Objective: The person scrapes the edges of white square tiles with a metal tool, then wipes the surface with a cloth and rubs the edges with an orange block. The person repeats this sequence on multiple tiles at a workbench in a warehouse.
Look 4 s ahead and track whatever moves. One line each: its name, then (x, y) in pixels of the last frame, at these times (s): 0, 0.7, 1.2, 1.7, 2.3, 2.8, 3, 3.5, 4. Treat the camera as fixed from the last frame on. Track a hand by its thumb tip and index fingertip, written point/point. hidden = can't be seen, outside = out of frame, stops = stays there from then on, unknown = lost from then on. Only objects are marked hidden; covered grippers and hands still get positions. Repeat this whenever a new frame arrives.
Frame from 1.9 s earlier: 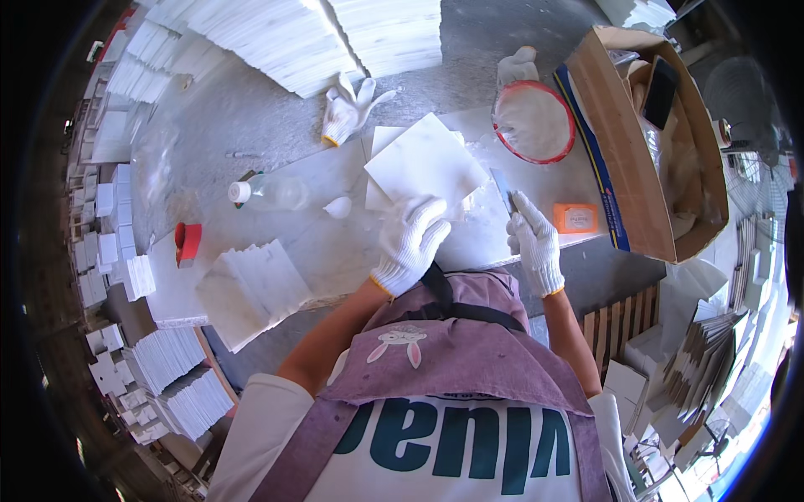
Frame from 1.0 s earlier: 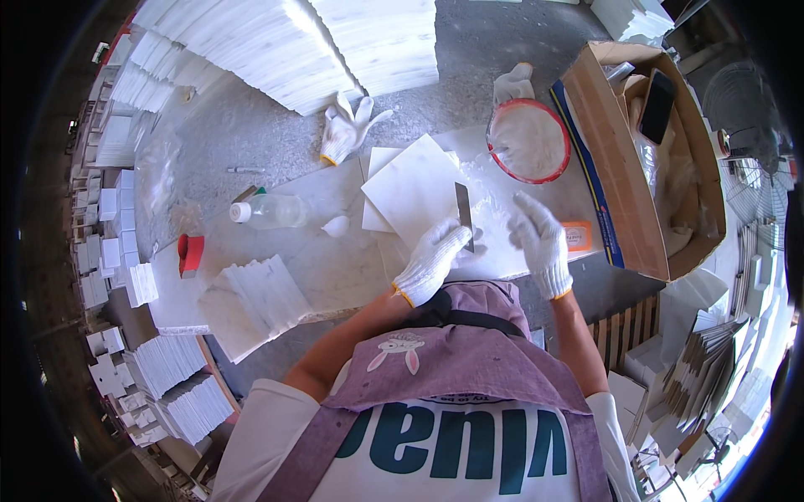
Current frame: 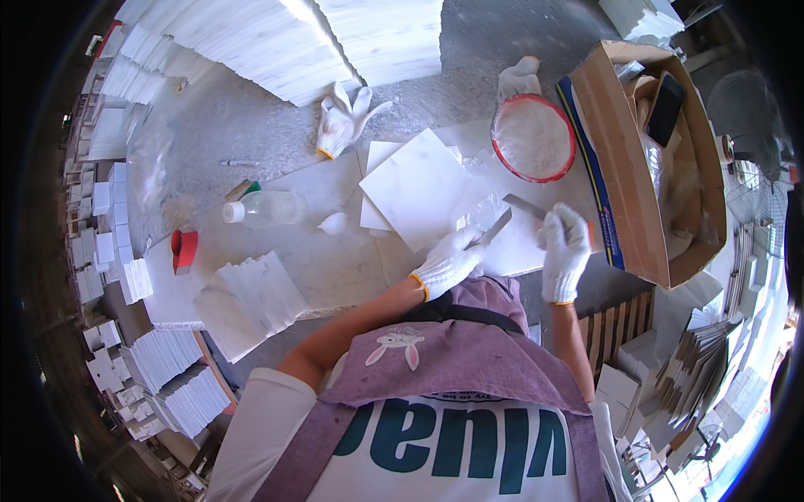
flat metal scraper blade: (525, 207) (492, 230) (481, 235) (491, 235) (483, 235) (494, 229) (497, 226) (484, 237) (505, 230)
right hand: (551, 217)/(555, 209) (500, 257)/(499, 238) (493, 259)/(491, 240) (504, 256)/(501, 239) (497, 259)/(496, 241) (502, 250)/(502, 234) (505, 248)/(506, 231) (499, 259)/(494, 241) (513, 252)/(512, 235)

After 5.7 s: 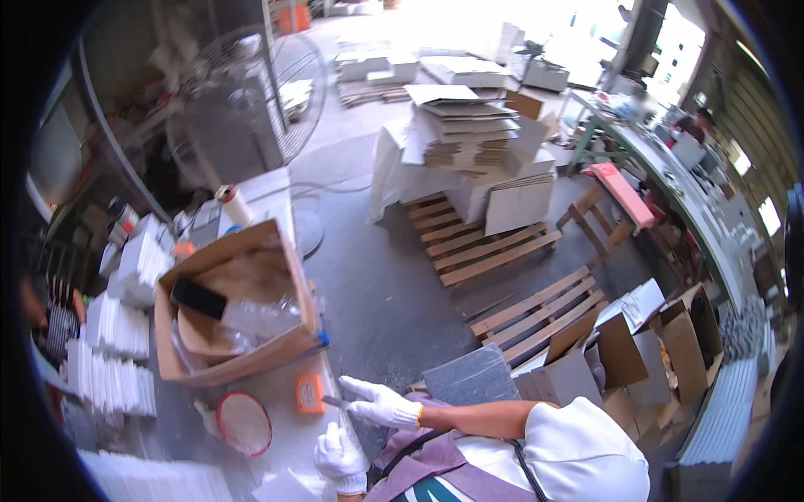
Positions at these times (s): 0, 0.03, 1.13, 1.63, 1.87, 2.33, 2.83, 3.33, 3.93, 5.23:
flat metal scraper blade: (335, 402) (343, 399) (423, 381) (417, 370) (419, 369) (425, 367) hidden hidden hidden (294, 429)
left hand: (338, 434)/(332, 429) (339, 428)/(333, 423) (421, 402)/(416, 393) (419, 386)/(416, 377) (407, 383)/(403, 375) (420, 391)/(416, 383) (394, 392)/(389, 383) (376, 402)/(372, 396) (334, 451)/(323, 448) (236, 465)/(223, 470)
right hand: (357, 409)/(348, 380) (358, 405)/(349, 375) (430, 389)/(436, 359) (426, 379)/(434, 347) (427, 390)/(431, 354) (431, 383)/(442, 348) (427, 386)/(437, 350) (412, 388)/(415, 353) (374, 413)/(361, 379) (311, 428)/(295, 409)

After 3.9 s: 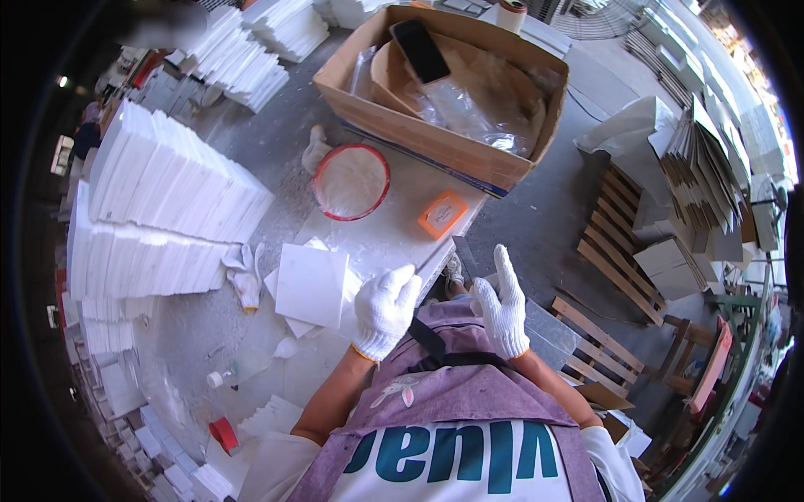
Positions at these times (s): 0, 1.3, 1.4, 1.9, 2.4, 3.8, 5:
flat metal scraper blade: hidden (395, 226) (383, 230) (367, 263) (324, 326) hidden (433, 239)
left hand: (416, 281)/(410, 270) (299, 208)/(280, 202) (332, 215)/(323, 212) (340, 266)/(345, 264) (308, 333)/(304, 335) (268, 417)/(260, 407) (443, 325)/(444, 301)
right hand: (479, 285)/(500, 248) (415, 241)/(415, 211) (407, 243)/(405, 211) (392, 274)/(377, 242) (341, 332)/(315, 299) (285, 372)/(268, 338) (443, 263)/(439, 242)

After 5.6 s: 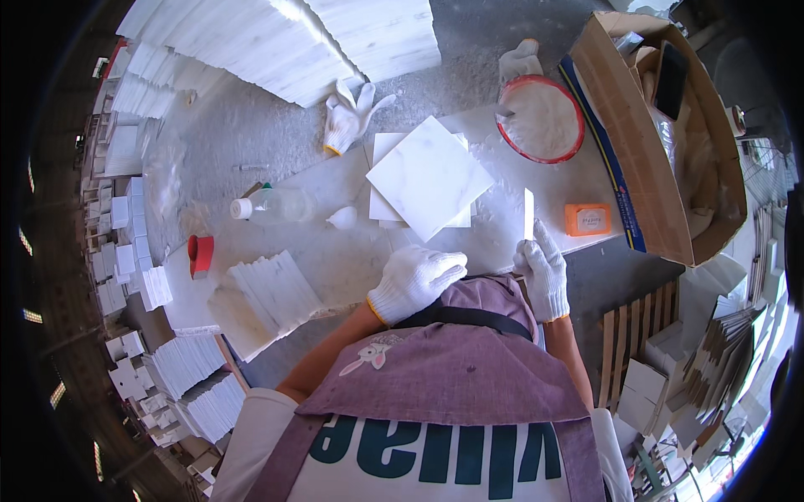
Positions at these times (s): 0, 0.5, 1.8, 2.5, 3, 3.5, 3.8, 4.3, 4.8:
flat metal scraper blade: (529, 215) (510, 207) (546, 179) (532, 176) (551, 155) (493, 200) (483, 220) (487, 241) (480, 252)
left hand: (460, 275)/(460, 261) (443, 261)/(447, 245) (522, 256)/(534, 219) (476, 274)/(462, 274) (430, 262)/(432, 252) (441, 223)/(434, 201) (454, 214)/(453, 217) (461, 236)/(456, 230) (455, 245)/(450, 240)
right hand: (530, 245)/(530, 223) (519, 235)/(517, 216) (552, 209)/(553, 191) (545, 204)/(546, 186) (574, 179)/(570, 162) (519, 218)/(513, 205) (509, 234)/(502, 215) (508, 258)/(505, 248) (501, 268)/(498, 263)

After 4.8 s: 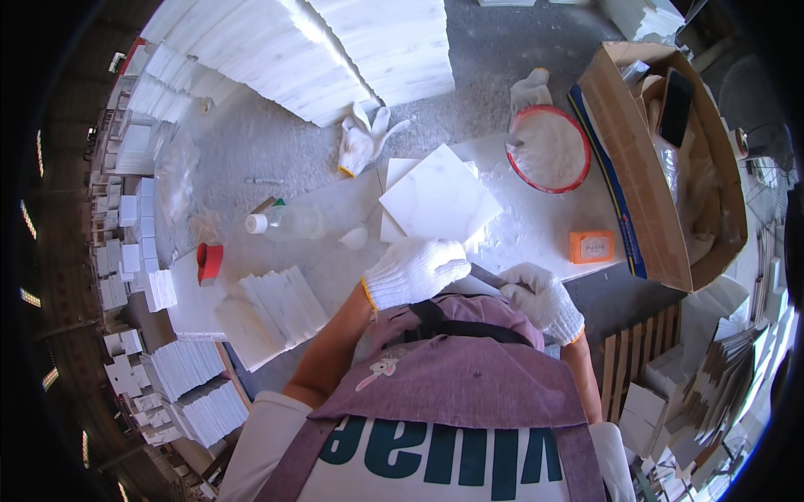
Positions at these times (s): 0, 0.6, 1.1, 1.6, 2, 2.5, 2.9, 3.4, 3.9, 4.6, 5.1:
flat metal scraper blade: (486, 276) (537, 252) (490, 202) (501, 167) (512, 222) (487, 212) (509, 206) (567, 182) (550, 171) (548, 185) (538, 192)
white square marble tile: (441, 201) (441, 201) (443, 205) (453, 202) (471, 213) (467, 196) stops
left hand: (462, 270)/(458, 264) (420, 215)/(421, 207) (430, 208)/(414, 185) (453, 242)/(433, 223) (456, 214)/(448, 197) (462, 162)/(439, 132) (461, 163)/(453, 170) (454, 154)/(454, 162) (448, 153)/(448, 161) stops
right hand: (506, 292)/(503, 287) (549, 271)/(544, 267) (496, 221)/(492, 221) (508, 185)/(501, 175) (517, 236)/(513, 240) (504, 226)/(510, 226) (520, 223)/(521, 210) (581, 204)/(580, 190) (564, 184)/(564, 175) (570, 203)/(564, 191) (558, 211)/(557, 197)

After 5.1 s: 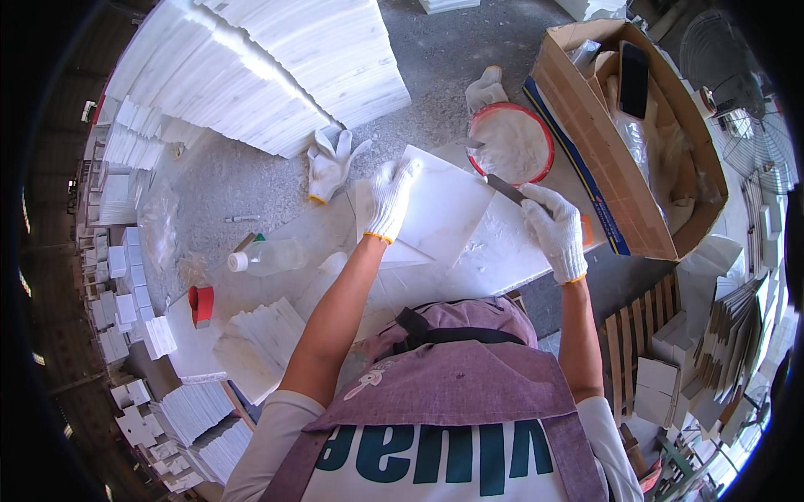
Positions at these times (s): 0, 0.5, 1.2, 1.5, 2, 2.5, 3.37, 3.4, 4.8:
flat metal scraper blade: (505, 190) (504, 189) (501, 185) (505, 184) (504, 187) (506, 177) (482, 176) (482, 177) (519, 166)
right hand: (527, 205)/(524, 191) (526, 205)/(522, 190) (522, 202)/(520, 186) (526, 201)/(524, 185) (527, 204)/(524, 188) (529, 194)/(528, 180) (513, 179)/(507, 171) (511, 178)/(504, 171) (533, 171)/(537, 155)

